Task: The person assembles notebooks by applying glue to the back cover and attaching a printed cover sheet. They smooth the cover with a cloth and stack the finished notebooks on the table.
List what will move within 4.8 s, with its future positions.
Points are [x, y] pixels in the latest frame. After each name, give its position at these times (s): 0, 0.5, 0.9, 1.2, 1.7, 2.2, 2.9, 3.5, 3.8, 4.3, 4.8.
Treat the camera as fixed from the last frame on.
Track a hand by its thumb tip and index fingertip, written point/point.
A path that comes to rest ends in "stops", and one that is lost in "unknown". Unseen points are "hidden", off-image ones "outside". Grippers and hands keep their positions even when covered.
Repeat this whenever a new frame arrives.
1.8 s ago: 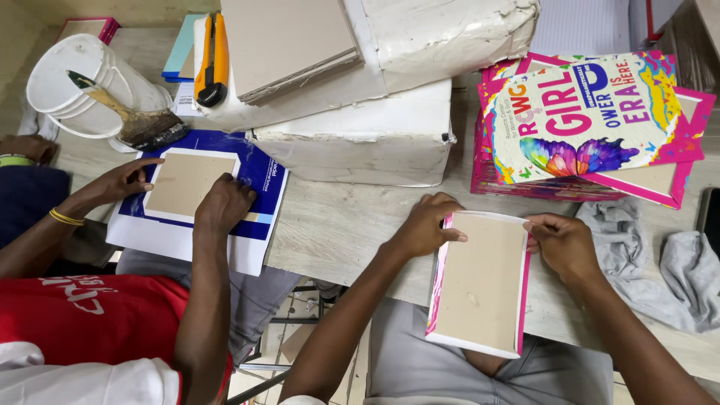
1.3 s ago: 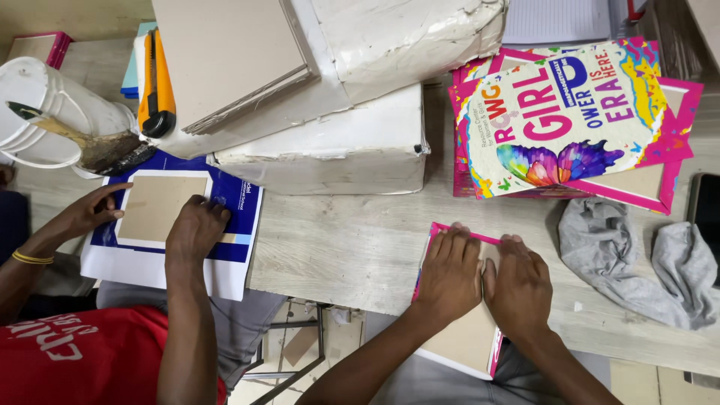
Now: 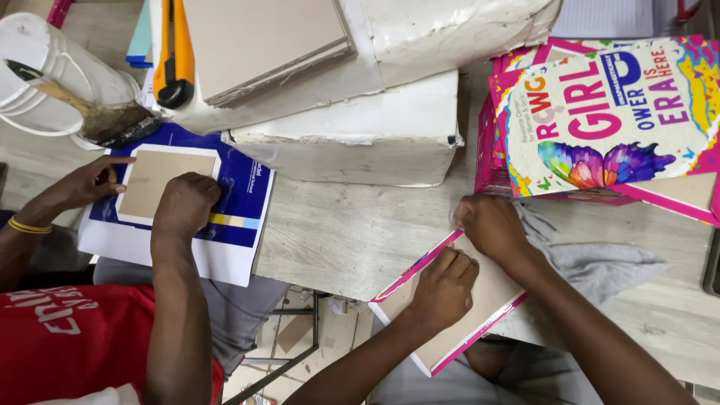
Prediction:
pink-edged cover board with a dark smudge: [450, 300] [449, 300] [451, 298] [451, 303] [497, 318] [526, 341] [518, 355] [496, 400] [490, 397] [500, 402] outside
grey cloth: [574, 261] [579, 263] [638, 287] [666, 268] stops
left hand: [469, 276]/[475, 266] [461, 277]/[475, 267] [461, 274]/[471, 261] [473, 266]/[466, 241] [497, 263]/[467, 270] [486, 278]/[518, 291] [479, 359]/[474, 308] [521, 366]/[495, 372] [522, 368]/[505, 374] [538, 361]/[520, 367] [524, 355]/[490, 370]
right hand: [466, 219]/[463, 223] [481, 232]/[466, 231] [582, 316]/[561, 294] [562, 279]/[560, 268] [548, 272]/[562, 305] [617, 311]/[587, 331] [573, 362]/[560, 358] [520, 371]/[525, 367] [535, 363]/[530, 376] [548, 359]/[550, 366] [538, 372]/[525, 356]

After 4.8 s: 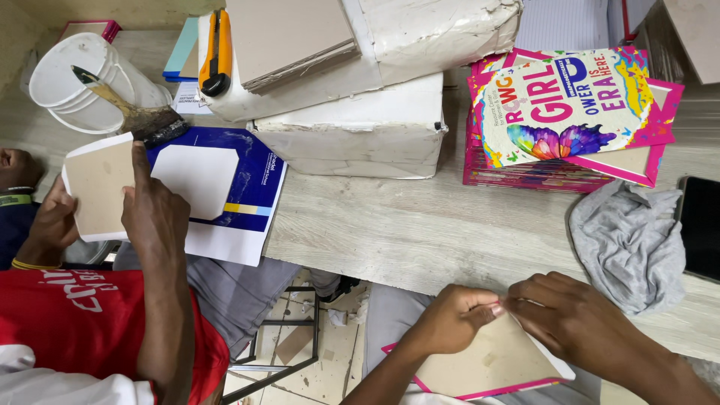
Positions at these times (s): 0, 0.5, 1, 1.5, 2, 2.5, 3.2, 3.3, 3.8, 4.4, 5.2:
pink-edged cover board with a dark smudge: [478, 354] [480, 314] [507, 332] [554, 369] [556, 363] [497, 312] [471, 350] [471, 353] [492, 273] [501, 281] [477, 289]
grey cloth: [628, 244] [628, 244] [628, 244] [628, 244] [628, 244] [628, 244] [628, 244] [628, 244] [628, 244] [628, 244] [621, 231]
left hand: [502, 306]/[473, 320] [432, 269]/[423, 281] [468, 276]/[472, 255] [505, 306]/[510, 310] [511, 301]/[501, 310] [355, 264]/[381, 260] [429, 287]/[415, 301] [434, 290]/[410, 301] [477, 230]/[478, 204] [512, 243]/[521, 217] [477, 271]/[509, 252]
right hand: [514, 320]/[503, 307] [581, 298]/[573, 273] [531, 303]/[526, 306] [518, 322]/[513, 332] [514, 316]/[519, 329] [556, 273]/[547, 274] [524, 300]/[509, 310] [519, 311]/[495, 308] [546, 227]/[537, 222] [517, 247]/[537, 230] [589, 263]/[592, 255]

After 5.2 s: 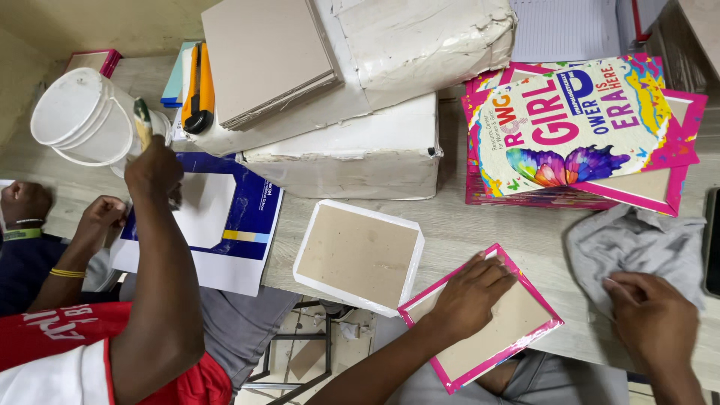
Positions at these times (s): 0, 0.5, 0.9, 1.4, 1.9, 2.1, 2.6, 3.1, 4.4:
pink-edged cover board with a dark smudge: [481, 318] [474, 316] [476, 322] [479, 320] [482, 319] [508, 300] [532, 301] [541, 332] [580, 145]
cover board with white and pink paper flaps: [359, 256] [359, 256] [359, 256] [359, 256] [359, 256] [359, 256] [359, 256] [359, 256] [381, 314]
grey cloth: [638, 253] [576, 266] [544, 233] [643, 286] [677, 289] stops
left hand: [481, 298]/[514, 279] [481, 298]/[499, 289] [485, 290]/[500, 291] [479, 285]/[492, 283] [498, 273]/[476, 242] [483, 259]/[469, 225] [484, 309]/[499, 303] [474, 333]/[514, 327] [364, 341]/[362, 324]
right hand: [605, 287]/[607, 278] [553, 321]/[552, 325] [505, 263]/[513, 269] [659, 298]/[653, 303] [494, 363]/[488, 371] [545, 343]/[534, 341] [618, 302]/[574, 301] [611, 347]/[566, 323] [625, 276]/[636, 261]

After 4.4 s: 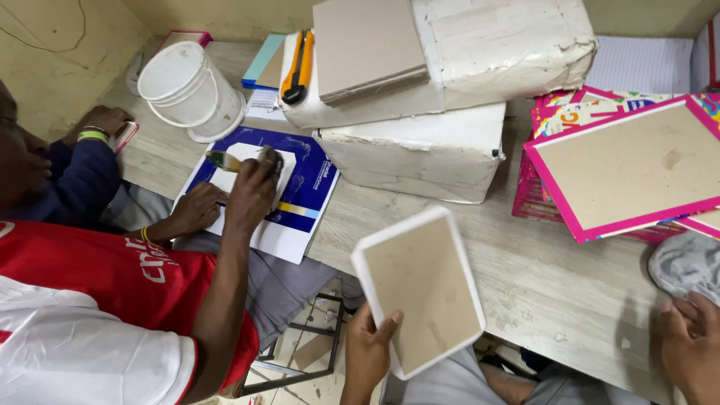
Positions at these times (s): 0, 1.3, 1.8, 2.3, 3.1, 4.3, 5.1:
cover board with white and pink paper flaps: [420, 290] [522, 311] [519, 315] [517, 312] [521, 315] [521, 320] [512, 321]
grey cloth: [686, 266] [686, 266] [650, 257] [638, 248] [653, 268] [651, 290] [671, 272]
left hand: [399, 313]/[398, 300] [537, 286]/[550, 257] [523, 290]/[535, 269] [512, 283]/[522, 275] [516, 292]/[528, 261] [506, 288]/[513, 274] [486, 335]/[483, 330]
right hand: [663, 307]/[676, 294] [589, 322]/[595, 300] [573, 295]/[568, 303] [577, 308]/[575, 312] [580, 328]/[577, 331] [612, 339]/[603, 347] [631, 278]/[638, 291]

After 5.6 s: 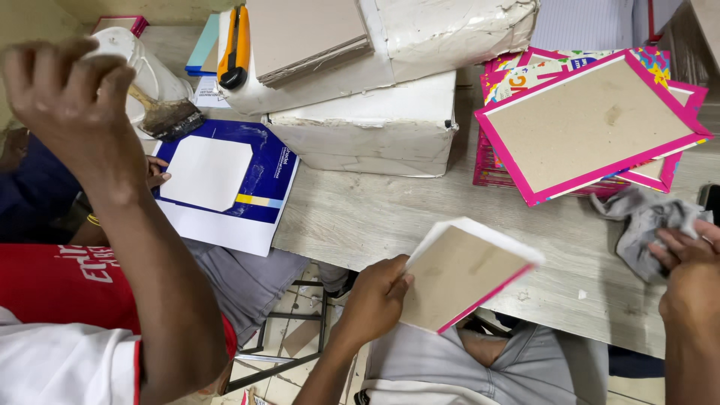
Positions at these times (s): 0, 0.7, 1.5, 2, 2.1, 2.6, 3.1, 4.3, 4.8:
cover board with white and pink paper flaps: [461, 276] [490, 297] [496, 284] [493, 282] [492, 283] [492, 277] [488, 284] [489, 286] [499, 297]
grey cloth: [650, 225] [663, 241] [663, 241] [542, 230] [576, 240] [588, 235] [544, 216] [597, 233] [636, 241]
left hand: [410, 279]/[411, 283] [466, 255]/[471, 242] [490, 269]/[516, 244] [490, 263]/[502, 245] [489, 262]/[499, 246] [486, 259]/[499, 241] [507, 269]/[492, 230] [479, 271]/[476, 252] [493, 327]/[492, 337]
right hand: [698, 232]/[663, 230] [534, 289]/[533, 268] [594, 291]/[592, 271] [526, 258]/[519, 254] [554, 282]/[543, 276] [562, 291]/[558, 292] [528, 276]/[520, 262] [613, 306]/[593, 307] [499, 230]/[499, 223]

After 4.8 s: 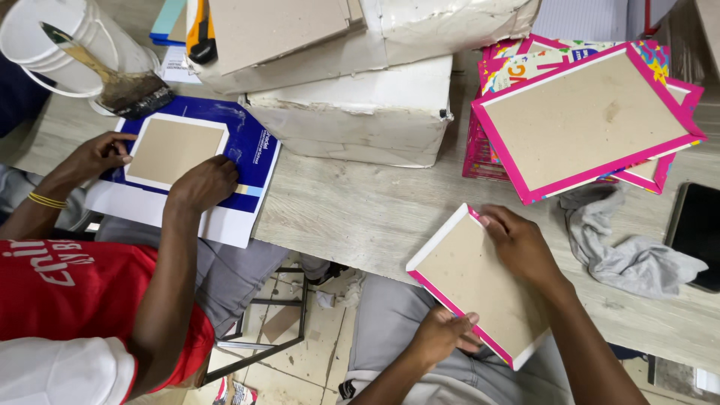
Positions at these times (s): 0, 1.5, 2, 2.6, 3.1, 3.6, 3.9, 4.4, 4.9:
cover board with white and pink paper flaps: [484, 287] [532, 343] [515, 288] [471, 310] [433, 329] [471, 283] [472, 303] [479, 267] [473, 269]
left hand: [476, 316]/[474, 325] [493, 265]/[490, 285] [448, 280]/[461, 283] [491, 292]/[481, 296] [485, 269]/[481, 281] [435, 207]/[423, 235] [449, 216]/[417, 231] [477, 221]/[467, 191] [489, 232]/[500, 204]
right hand: [487, 222]/[487, 214] [496, 284]/[502, 299] [593, 247]/[584, 244] [510, 294]/[502, 288] [505, 300]/[488, 270] [563, 249]/[552, 297] [537, 247]/[544, 279] [522, 223]/[527, 211] [495, 234]/[518, 219]

